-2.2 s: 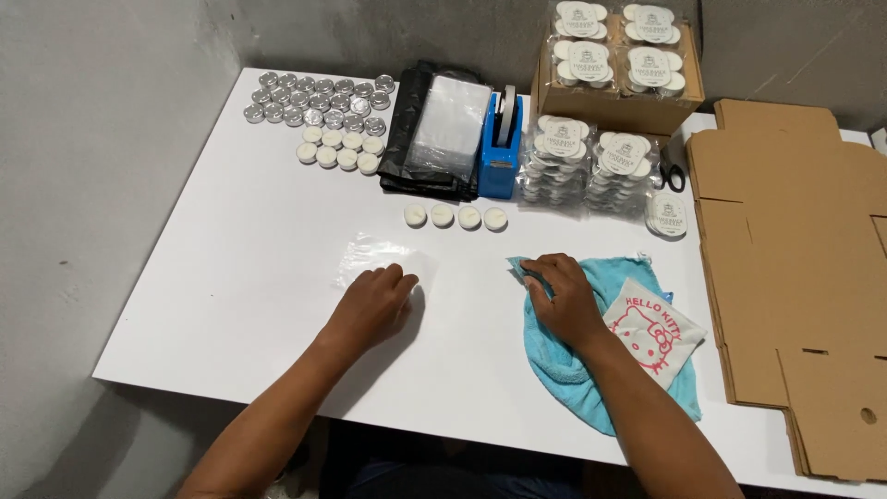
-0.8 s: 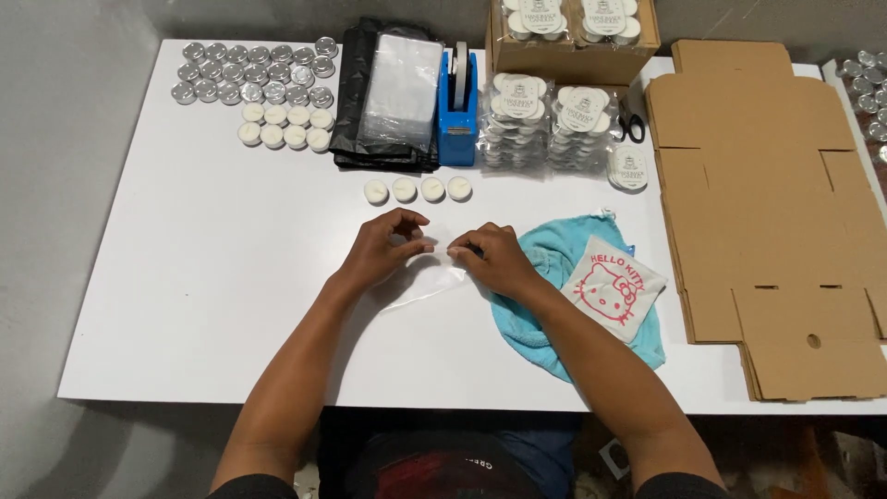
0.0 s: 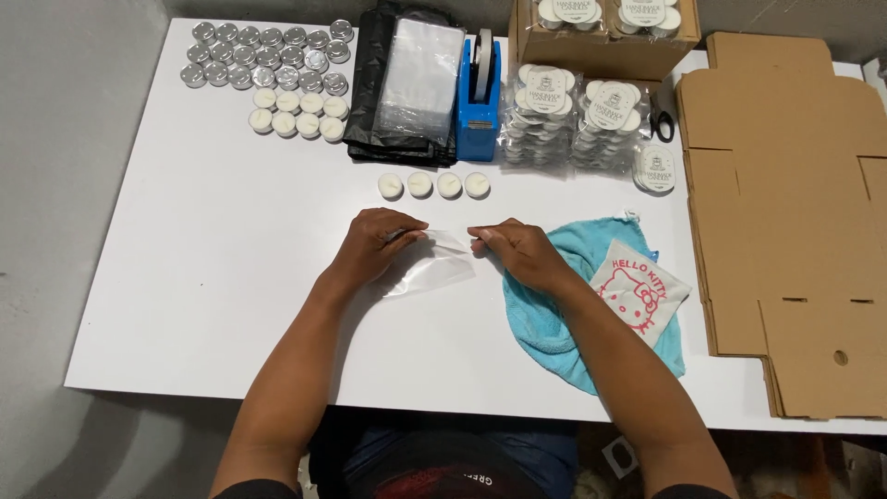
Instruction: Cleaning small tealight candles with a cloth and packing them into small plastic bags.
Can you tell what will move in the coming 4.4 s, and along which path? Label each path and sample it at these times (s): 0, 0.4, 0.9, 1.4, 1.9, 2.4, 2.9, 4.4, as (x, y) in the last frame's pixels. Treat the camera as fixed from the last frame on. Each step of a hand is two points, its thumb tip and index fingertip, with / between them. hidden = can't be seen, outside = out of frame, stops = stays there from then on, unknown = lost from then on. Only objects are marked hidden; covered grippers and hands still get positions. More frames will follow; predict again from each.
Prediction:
small clear plastic bag: (423, 265) (422, 264) (415, 259) (414, 255) (414, 258) (420, 261) (422, 259) (405, 260)
white tealight candle: (477, 184) (477, 184) (477, 184) (477, 186) (473, 220) (461, 247) (458, 256) (427, 270)
left hand: (425, 232)/(428, 228) (423, 232)/(426, 228) (415, 228)/(418, 223) (409, 221)/(414, 216) (413, 222)/(416, 219) (423, 231)/(423, 227) (429, 255)/(418, 223) (411, 287)/(398, 232)
right hand: (484, 232)/(468, 233) (514, 264)/(524, 221) (507, 263)/(530, 251) (479, 204)/(489, 179) (477, 238)/(478, 208) (469, 266)/(461, 238) (477, 271)/(467, 232) (455, 208)/(457, 177)

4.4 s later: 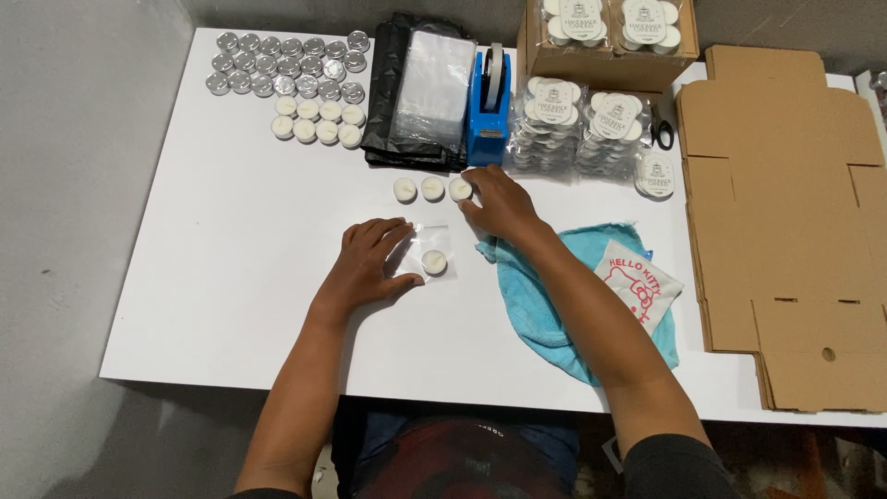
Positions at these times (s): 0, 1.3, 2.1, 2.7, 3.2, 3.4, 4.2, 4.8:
small clear plastic bag: (419, 255) (423, 252) (427, 258) (428, 258) (425, 257) (424, 258) (396, 251) (392, 255)
white tealight candle: (462, 189) (472, 247) (457, 247) (448, 245) (441, 245) (439, 245) (405, 241) (405, 241)
left hand: (424, 281)/(412, 229) (428, 277)/(415, 229) (431, 282)/(425, 242) (431, 281)/(425, 236) (435, 284)/(427, 234) (435, 285)/(427, 236) (407, 276)/(398, 230) (405, 277)/(395, 231)
right hand: (465, 206)/(468, 178) (478, 263)/(477, 237) (472, 258)/(466, 225) (469, 264)/(462, 224) (458, 271)/(463, 206) (455, 270)/(460, 204) (478, 234)/(476, 219) (430, 206)/(435, 174)

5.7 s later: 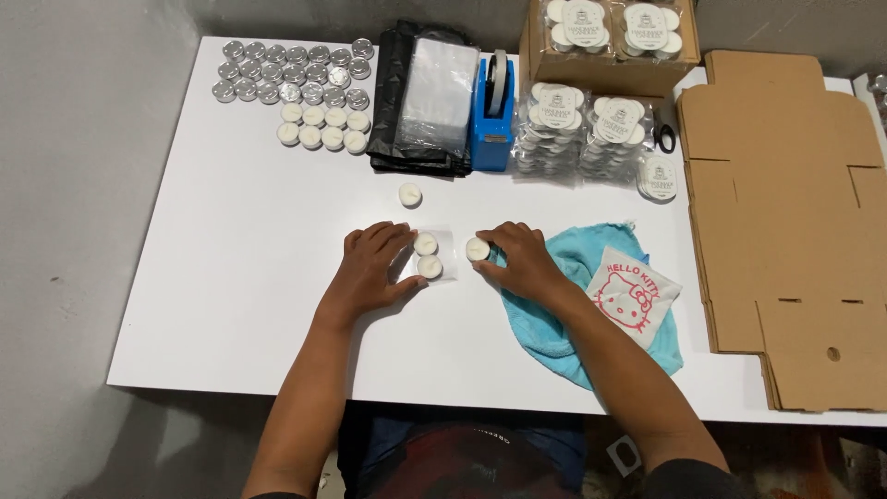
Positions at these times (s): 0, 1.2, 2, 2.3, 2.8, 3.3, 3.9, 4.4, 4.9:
small clear plastic bag: (416, 255) (430, 260) (389, 261) (382, 262) (396, 261) (424, 264) stops
white tealight candle: (477, 249) (458, 266) (458, 276) stops
white tealight candle: (410, 195) (410, 195) (410, 195) (408, 198) (457, 235) (471, 257) (466, 253) stops
left hand: (426, 280)/(415, 236) (437, 283)/(429, 237) (396, 286)/(391, 235) (388, 288)/(384, 238) (390, 284)/(392, 240) (422, 288)/(422, 245) stops
right hand: (481, 265)/(480, 236) (474, 271)/(464, 243) (430, 213)/(425, 190) (416, 208)/(403, 186) (457, 249)/(458, 224) (473, 271)/(472, 245) (470, 263)/(480, 248) (472, 279)/(478, 254) (469, 277)/(476, 250)

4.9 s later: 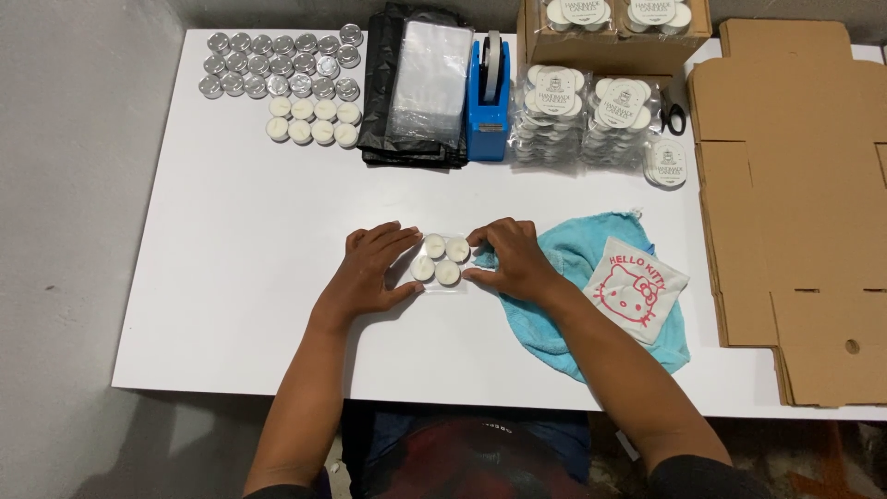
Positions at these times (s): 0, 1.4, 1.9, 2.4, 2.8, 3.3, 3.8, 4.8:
right hand: (466, 273)/(472, 245) (477, 255)/(481, 252) (473, 279)/(480, 256) (479, 265)/(489, 258) (468, 274)/(471, 251) (471, 272)/(473, 250) (476, 266)/(461, 255) (488, 275)/(465, 272)

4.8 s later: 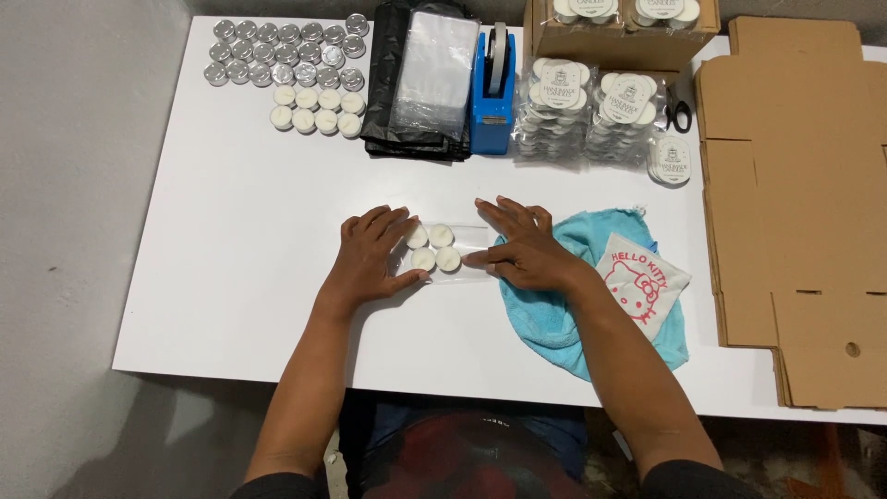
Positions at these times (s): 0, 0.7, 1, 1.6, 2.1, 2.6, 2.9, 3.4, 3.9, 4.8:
white tealight candle: (423, 259) (423, 259) (423, 259) (423, 259) (423, 259) (423, 259) (433, 265) (436, 284) (424, 286) (431, 291)
white tealight candle: (416, 236) (416, 236) (416, 236) (416, 236) (416, 236) (416, 236) (433, 242) (428, 259) (442, 262) (447, 267)
white tealight candle: (448, 259) (441, 260) (442, 263) (442, 263) (440, 264) (440, 263) (440, 262) (440, 269) (429, 289) (448, 285)
white tealight candle: (441, 236) (441, 236) (441, 236) (442, 241) (442, 240) (442, 240) (439, 238) (430, 247) (446, 268) (454, 260)
oval printed paper label: (672, 159) (672, 159) (672, 159) (672, 159) (672, 159) (672, 159) (672, 159) (672, 159) (674, 157) (704, 149)
left hand: (427, 274)/(416, 223) (432, 275)/(421, 221) (429, 274)/(418, 220) (432, 274)/(418, 220) (432, 274)/(418, 220) (430, 275)/(418, 222) (420, 265)/(409, 223) (414, 256)/(398, 230) (418, 265)/(405, 214) (427, 268)/(423, 210)
right hand: (490, 268)/(467, 264) (484, 267)/(466, 261) (482, 259)/(472, 252) (483, 263)/(461, 255) (480, 279)/(458, 271) (494, 275)/(487, 262) (576, 199)/(574, 193) (689, 168)/(702, 167) (676, 168)/(698, 172) (714, 155)/(723, 154)

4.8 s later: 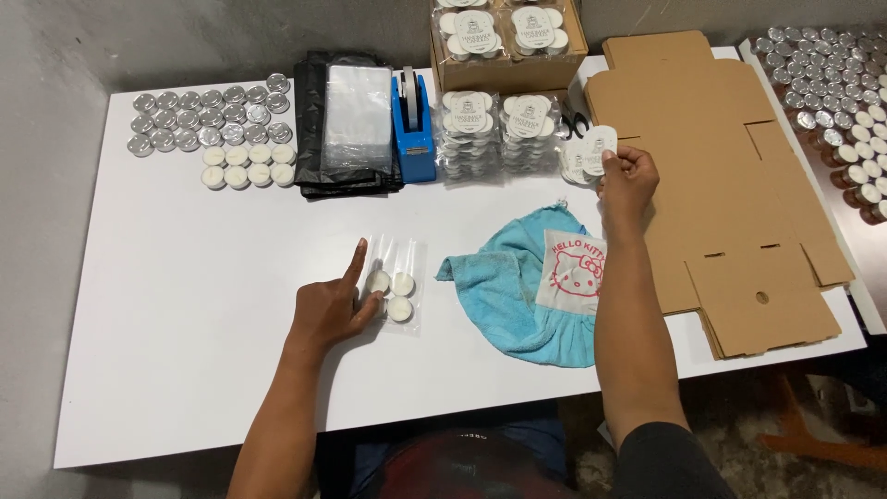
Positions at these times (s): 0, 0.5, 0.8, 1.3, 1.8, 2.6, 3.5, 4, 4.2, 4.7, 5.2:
oval printed paper label: (597, 150) (514, 174) (437, 234) (471, 226) (422, 216) (395, 213) (405, 235) (410, 234) (406, 239) (398, 256) (392, 268)
left hand: (377, 297)/(364, 243) (373, 269)/(371, 245) (379, 250)/(385, 232) (355, 255)/(358, 249) (351, 252)/(358, 246) (362, 241)/(362, 228) (371, 233)/(371, 223) (399, 326)/(364, 258) (400, 321)/(361, 260) (395, 317)/(361, 260) (393, 315)/(361, 261)
right hand: (607, 154)/(614, 151) (527, 179)/(534, 143) (447, 237)/(445, 204) (479, 230)/(475, 199) (436, 210)/(437, 194) (409, 207)/(404, 190) (418, 221)/(410, 213) (423, 219)/(417, 213) (422, 225)/(418, 218) (416, 236)/(412, 227) (413, 244)/(405, 235)

